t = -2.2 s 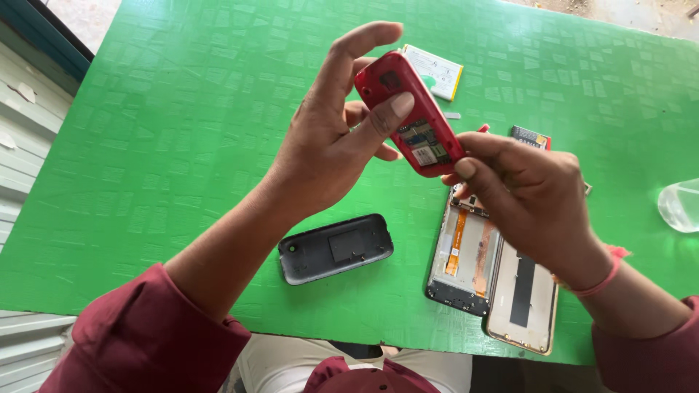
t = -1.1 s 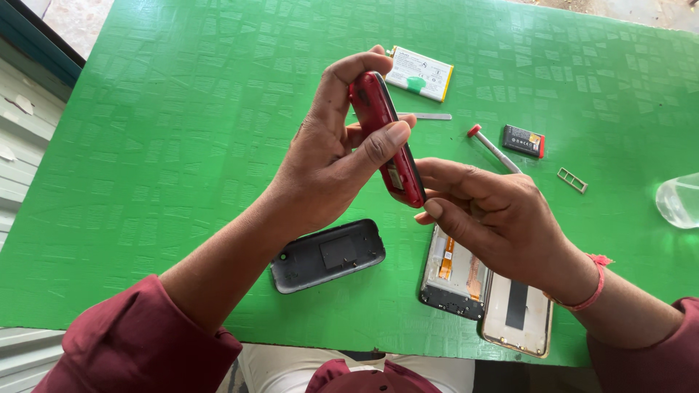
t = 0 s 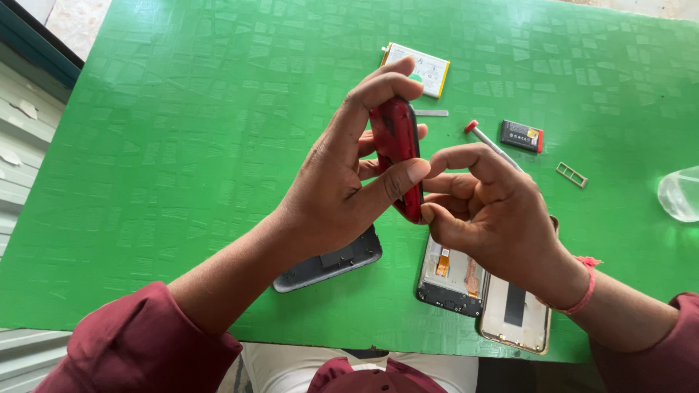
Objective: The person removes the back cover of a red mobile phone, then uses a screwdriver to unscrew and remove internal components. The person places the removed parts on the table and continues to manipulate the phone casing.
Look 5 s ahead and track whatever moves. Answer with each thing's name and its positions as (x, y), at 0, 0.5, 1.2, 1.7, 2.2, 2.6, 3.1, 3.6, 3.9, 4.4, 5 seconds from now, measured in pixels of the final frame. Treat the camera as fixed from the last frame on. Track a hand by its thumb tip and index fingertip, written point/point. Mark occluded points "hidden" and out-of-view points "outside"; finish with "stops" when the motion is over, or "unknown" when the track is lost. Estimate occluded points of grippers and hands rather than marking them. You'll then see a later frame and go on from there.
red mobile phone: (399, 158) (419, 178) (412, 182) (408, 180) (414, 181) (419, 182) (420, 178) (433, 166) (429, 162) (425, 165) (421, 159)
left hand: (418, 169)/(405, 90) (436, 192)/(445, 113) (409, 223)/(439, 95) (411, 221)/(426, 105) (413, 226)/(431, 87) (427, 215)/(421, 83) (409, 201)/(425, 91) (420, 190)/(439, 87) (420, 212)/(432, 96) (420, 199)/(415, 81) (424, 188)/(419, 71)
right hand: (431, 214)/(431, 172) (435, 200)/(444, 164) (427, 218)/(429, 122) (430, 215)/(436, 121) (429, 220)/(428, 120) (436, 224)/(432, 111) (438, 222)/(438, 114) (458, 184)/(468, 101) (453, 184)/(465, 103) (434, 216)/(450, 107) (429, 229)/(439, 113)

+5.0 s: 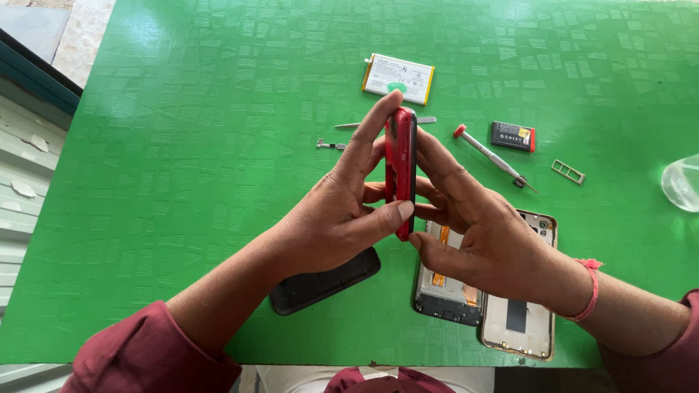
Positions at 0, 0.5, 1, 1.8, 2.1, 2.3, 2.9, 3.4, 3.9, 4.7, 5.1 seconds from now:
red mobile phone: (401, 172) (400, 169) (396, 169) (415, 195) (413, 196) (410, 181) (405, 181) (407, 191) (404, 191) (402, 150) (377, 170)
left hand: (407, 200)/(390, 89) (410, 216)/(386, 88) (392, 208)/(388, 91) (406, 243)/(426, 122) (396, 242)/(426, 123) (384, 231)/(415, 111) (374, 218)/(419, 127) (374, 218)/(429, 146) (372, 201)/(431, 153) (359, 154)/(338, 101) (361, 142)/(359, 105)
right hand: (417, 240)/(415, 127) (419, 238)/(418, 130) (409, 237)/(416, 126) (434, 207)/(433, 145) (447, 199)/(441, 146) (460, 185)/(450, 145) (451, 184)/(448, 157) (445, 195)/(438, 156) (451, 174)/(434, 150) (447, 179)/(429, 135) (407, 236)/(395, 172)

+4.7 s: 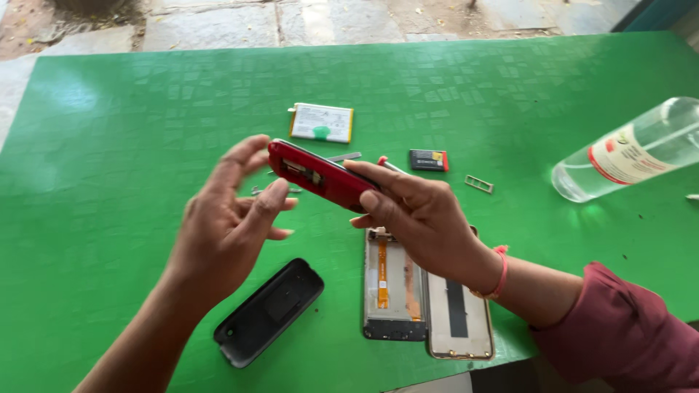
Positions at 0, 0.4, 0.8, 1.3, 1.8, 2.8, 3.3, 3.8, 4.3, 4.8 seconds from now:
red mobile phone: (323, 177) (302, 199) (301, 199) (308, 196) (306, 192) stops
left hand: (282, 186)/(259, 138) (282, 175)/(279, 140) (285, 176)/(283, 138) (296, 190)/(283, 142) (300, 196)/(276, 134) (318, 206)/(273, 127) (320, 208)/(274, 124) (317, 205)/(278, 127) (320, 207)/(280, 125) (324, 210)/(275, 123)
right hand: (364, 199)/(346, 160) (338, 256)/(318, 198) (341, 252)/(315, 199) (351, 250)/(316, 205) (351, 244)/(324, 209) (351, 238)/(339, 212) (358, 239)/(332, 190) (354, 243)/(326, 186) stops

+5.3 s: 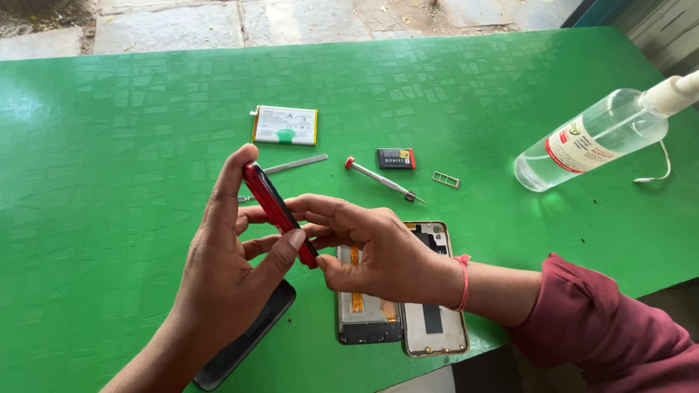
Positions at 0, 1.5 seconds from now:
red mobile phone: (281, 215) (296, 221)
left hand: (297, 238)/(243, 148) (284, 213)/(277, 152)
right hand: (327, 269)/(290, 199) (319, 232)/(307, 164)

